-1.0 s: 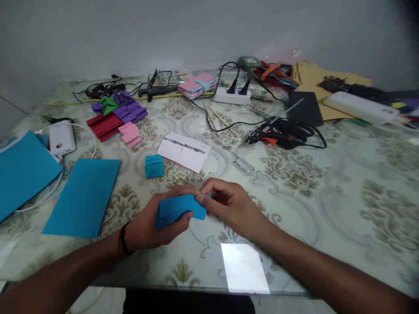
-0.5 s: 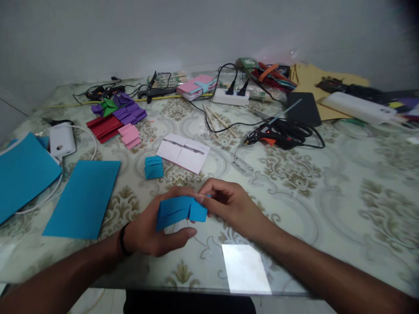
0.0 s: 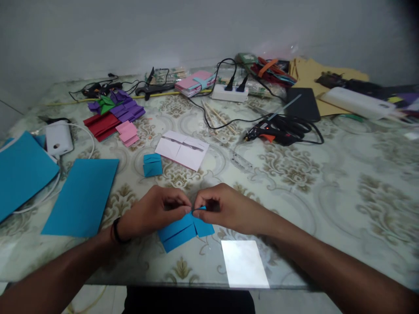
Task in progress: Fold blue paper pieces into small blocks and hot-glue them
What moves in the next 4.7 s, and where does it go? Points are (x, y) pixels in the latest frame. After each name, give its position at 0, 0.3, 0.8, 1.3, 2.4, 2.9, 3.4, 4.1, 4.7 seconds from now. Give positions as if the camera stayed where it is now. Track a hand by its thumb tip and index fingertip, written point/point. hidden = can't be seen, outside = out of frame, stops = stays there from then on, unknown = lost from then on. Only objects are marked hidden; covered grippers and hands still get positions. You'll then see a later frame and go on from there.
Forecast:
folded blue paper strip: (185, 229) (185, 231) (180, 213) (181, 215) (182, 217) (184, 223) (185, 237) (189, 228) (190, 216)
left hand: (190, 209)/(191, 210) (192, 214)/(190, 220) (183, 193)/(181, 202) (188, 197)/(178, 208) (188, 199)/(178, 211) (191, 207)/(180, 216) (191, 220)/(173, 222) (192, 210)/(180, 219) (190, 203)/(191, 211)
right hand: (193, 214)/(198, 219) (195, 216)/(197, 219) (189, 203)/(199, 208) (188, 201)/(194, 205) (189, 194)/(197, 206) (188, 200)/(197, 210) (193, 209)/(198, 221) (192, 196)/(199, 207) (196, 189)/(185, 184)

